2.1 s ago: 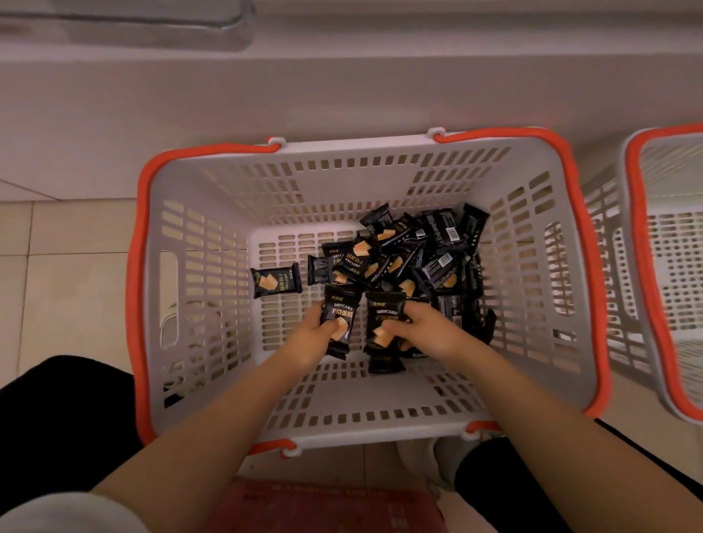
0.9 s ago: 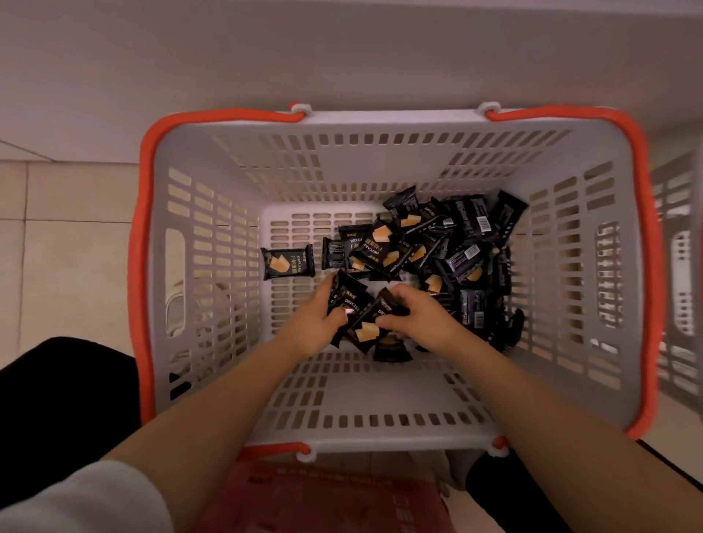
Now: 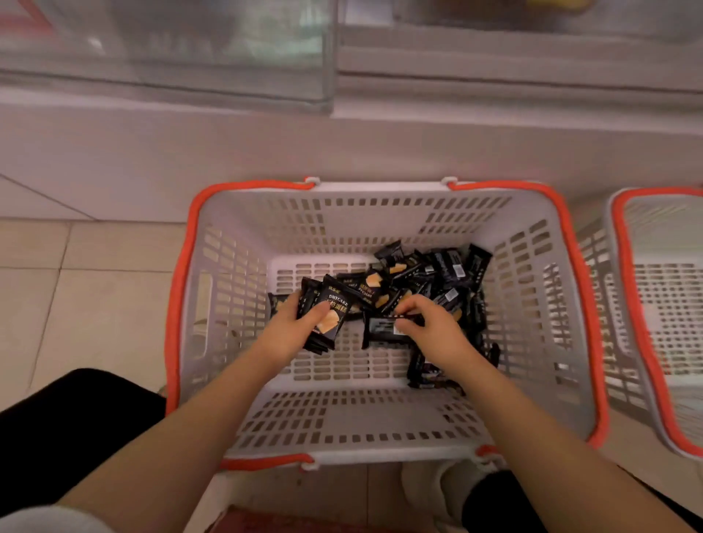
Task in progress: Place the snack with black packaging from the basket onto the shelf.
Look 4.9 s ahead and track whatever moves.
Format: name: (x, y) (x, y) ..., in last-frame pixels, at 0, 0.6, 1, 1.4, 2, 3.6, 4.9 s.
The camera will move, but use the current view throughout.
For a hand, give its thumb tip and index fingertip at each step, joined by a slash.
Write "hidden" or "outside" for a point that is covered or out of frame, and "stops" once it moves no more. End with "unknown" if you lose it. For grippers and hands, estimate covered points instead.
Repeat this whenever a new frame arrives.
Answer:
bunch of black snack packets: (323, 313) (371, 148) hidden hidden hidden hidden outside
left hand: (325, 300)/(320, 291) (404, 137)/outside unknown

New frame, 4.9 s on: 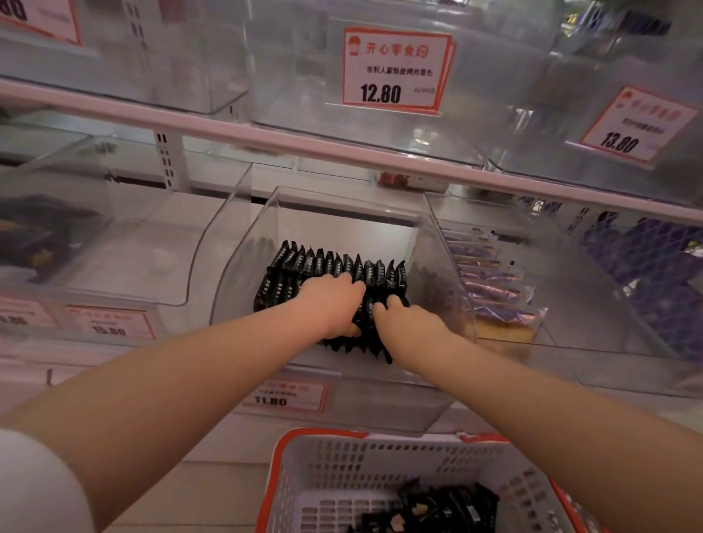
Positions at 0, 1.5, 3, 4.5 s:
bunch of black snack packets: (370, 319) (392, 322) hidden hidden
left hand: (361, 327)/(353, 288) (334, 384)/(317, 378) outside outside
right hand: (395, 336)/(381, 310) (392, 370)/(380, 364) (431, 527)/(419, 496) outside

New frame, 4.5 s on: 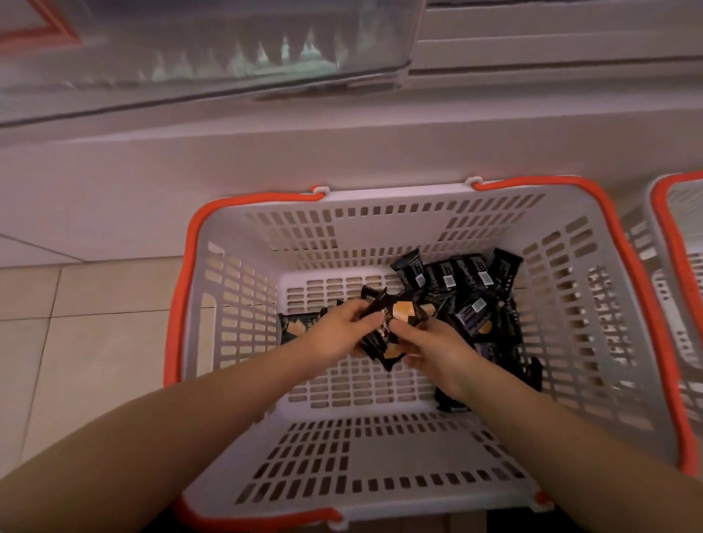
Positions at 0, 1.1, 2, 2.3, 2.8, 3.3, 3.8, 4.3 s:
bunch of black snack packets: (390, 326) (370, 356) (333, 330) (363, 334) (382, 348) (339, 336) (347, 271) (387, 289)
black snack packet: hidden hidden (406, 359) (406, 359) (406, 359) (403, 374) (408, 358) hidden
left hand: (381, 310)/(384, 314) (366, 356)/(369, 348) (346, 322)/(338, 316) (364, 352)/(372, 317) (385, 358)/(393, 332) (354, 336)/(349, 328) (362, 281)/(356, 251) (380, 319)/(356, 83)
right hand: (384, 324)/(388, 322) (386, 355)/(395, 334) (387, 318)/(377, 296) (378, 350)/(370, 346) (399, 333)/(390, 335) (406, 370)/(399, 350) (389, 353)/(379, 333) (454, 357)/(529, 259)

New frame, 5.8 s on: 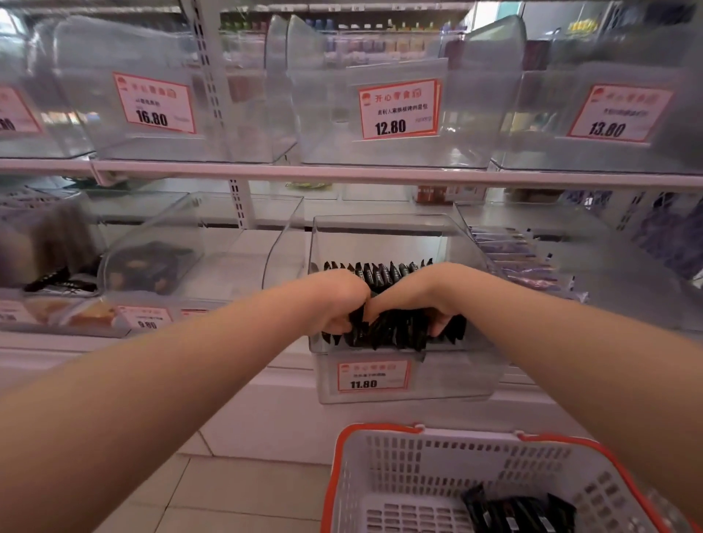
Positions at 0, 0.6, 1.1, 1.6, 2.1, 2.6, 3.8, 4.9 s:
bunch of black snack packets: (390, 327) (386, 339) (378, 343) (388, 341) (385, 345) (383, 337) (386, 341) (385, 348)
left hand: (360, 303)/(361, 317) (360, 331)/(362, 339) (379, 329)/(348, 343) (388, 332)/(379, 357) (397, 351)/(373, 360) (364, 337)/(351, 334) (369, 347)/(355, 344) (362, 342)/(357, 356)
right hand: (359, 320)/(385, 309) (351, 345)/(386, 338) (386, 356)/(396, 354) (397, 356)/(414, 348) (388, 357)/(409, 350) (380, 346)/(407, 349) (392, 347)/(415, 346) (389, 351)/(405, 350)

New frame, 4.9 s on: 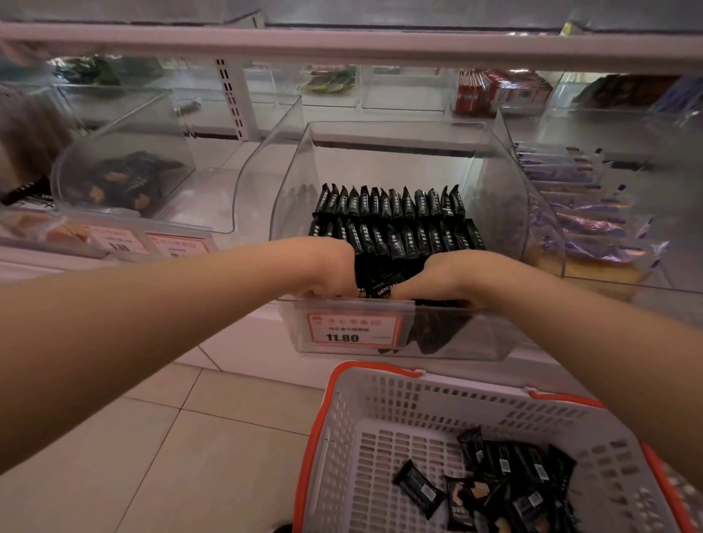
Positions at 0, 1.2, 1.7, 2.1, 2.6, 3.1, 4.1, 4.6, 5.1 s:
bunch of black snack packets: (379, 295) (347, 283) (328, 281) (320, 280) (346, 295) stops
bunch of black snack packets: hidden hidden hidden hidden hidden (535, 518) (534, 516) (518, 532) (500, 531)
left hand: (352, 286)/(344, 301) (330, 268)/(327, 262) (307, 288)/(320, 263) (332, 247)/(343, 244) (492, 468)/(485, 452) outside (468, 513)/(438, 474) (472, 511)/(462, 490) (491, 510)/(493, 513)
right hand: (382, 300)/(405, 297) (360, 297)/(382, 297) (349, 305)/(346, 287) (372, 264)/(362, 261) (560, 455)/(555, 468) outside (539, 498)/(537, 492) (520, 513)/(502, 500) (505, 509)/(496, 504)

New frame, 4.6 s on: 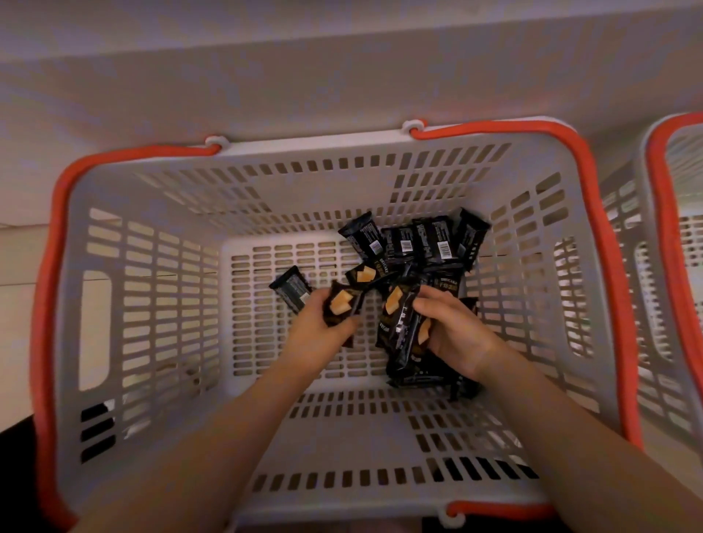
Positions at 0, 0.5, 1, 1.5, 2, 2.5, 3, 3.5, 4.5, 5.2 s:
bunch of black snack packets: (404, 322) (387, 324) (385, 325) (380, 336) (358, 333) (308, 317) (310, 274) hidden hidden hidden
black snack packet: (368, 275) (368, 275) (368, 275) (368, 275) (368, 275) (364, 300) (377, 258) hidden hidden hidden
left hand: (356, 311)/(347, 291) (369, 308)/(380, 307) (380, 321)/(384, 311) (382, 324)/(391, 320) (374, 328)/(362, 313) (312, 295)/(312, 291) (304, 238)/(302, 237) unknown
right hand: (405, 303)/(388, 292) (392, 301)/(386, 296) (415, 285)/(415, 287) (404, 297)/(405, 288) (381, 280)/(374, 281) (382, 296)/(369, 270) (384, 233)/(371, 241) unknown

